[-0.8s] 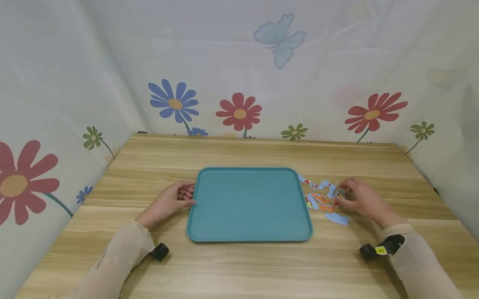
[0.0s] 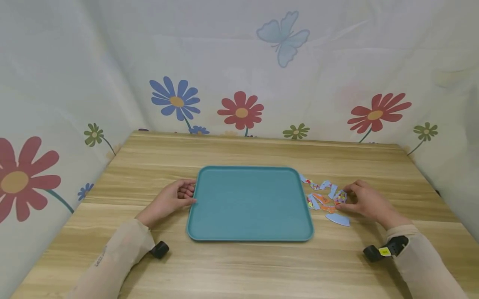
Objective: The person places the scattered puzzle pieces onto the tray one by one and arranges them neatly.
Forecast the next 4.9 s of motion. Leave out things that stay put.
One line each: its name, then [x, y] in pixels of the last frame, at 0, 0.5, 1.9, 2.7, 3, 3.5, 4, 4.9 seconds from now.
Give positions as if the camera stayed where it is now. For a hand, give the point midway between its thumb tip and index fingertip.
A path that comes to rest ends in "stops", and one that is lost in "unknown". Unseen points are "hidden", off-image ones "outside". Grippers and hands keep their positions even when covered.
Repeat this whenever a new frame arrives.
multicolored patterned puzzle piece: [341, 198] [341, 198] [334, 184] [307, 181] [294, 181] [275, 180] [258, 185] [238, 195]
right hand: [332, 199] [332, 198] [327, 185] [301, 181] [288, 181] [269, 180] [253, 184] [234, 193]

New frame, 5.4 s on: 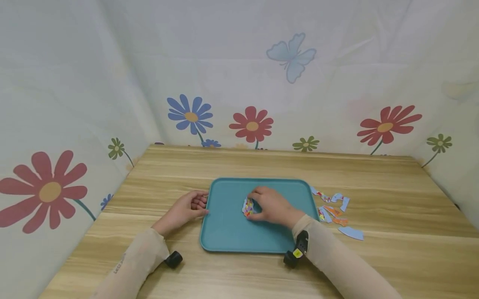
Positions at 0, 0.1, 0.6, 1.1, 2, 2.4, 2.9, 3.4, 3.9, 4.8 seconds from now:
right hand: [243, 206] [243, 207] [245, 203] [251, 196] [281, 188] [293, 192] [306, 201] [312, 206] [313, 211] [313, 212]

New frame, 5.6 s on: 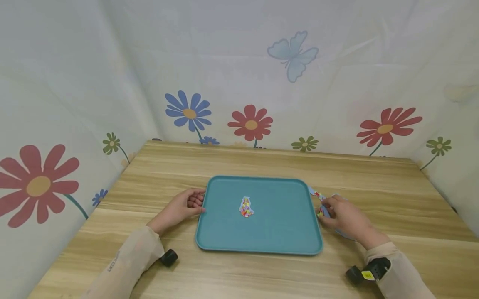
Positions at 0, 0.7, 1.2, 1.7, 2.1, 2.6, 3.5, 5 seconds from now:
blue puzzle piece with yellow patch: [324, 211] [321, 203] [311, 199] [298, 200] [287, 202] [275, 205] [260, 208] [261, 209]
right hand: [315, 210] [311, 202] [302, 198] [289, 199] [279, 200] [268, 203] [254, 206] [257, 201]

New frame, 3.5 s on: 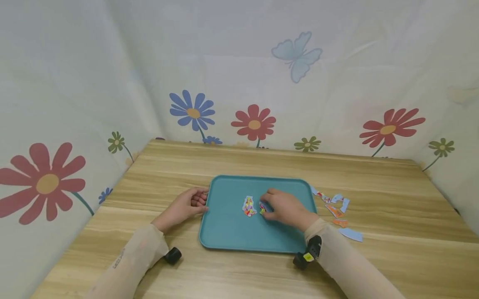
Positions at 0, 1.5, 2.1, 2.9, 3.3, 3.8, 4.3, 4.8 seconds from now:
right hand: [257, 206] [260, 201] [267, 196] [292, 193] [304, 196] [317, 203] [328, 213] [333, 223]

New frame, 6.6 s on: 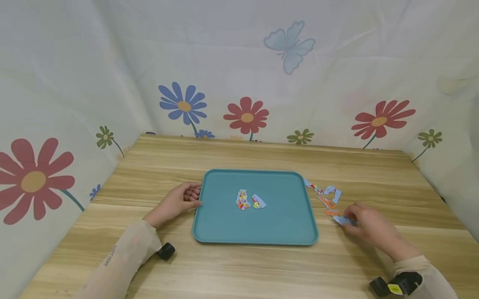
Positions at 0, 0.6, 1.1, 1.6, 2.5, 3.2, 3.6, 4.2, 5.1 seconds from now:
plain light blue puzzle piece: [344, 221] [339, 210] [324, 201] [301, 195] [276, 195] [270, 199] stops
right hand: [336, 221] [332, 210] [316, 201] [296, 195] [271, 195] [265, 198] [265, 197] [271, 190] [292, 185]

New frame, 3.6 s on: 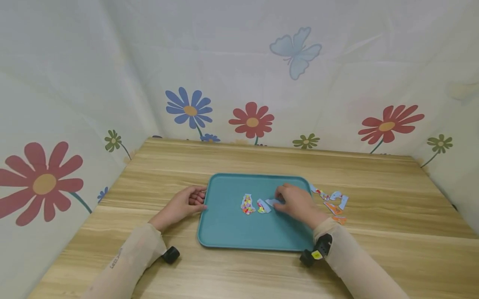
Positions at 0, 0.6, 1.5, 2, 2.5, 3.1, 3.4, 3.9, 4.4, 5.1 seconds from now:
right hand: [270, 201] [276, 194] [298, 190] [309, 193] [317, 201] [325, 212] [329, 216] [331, 219] stops

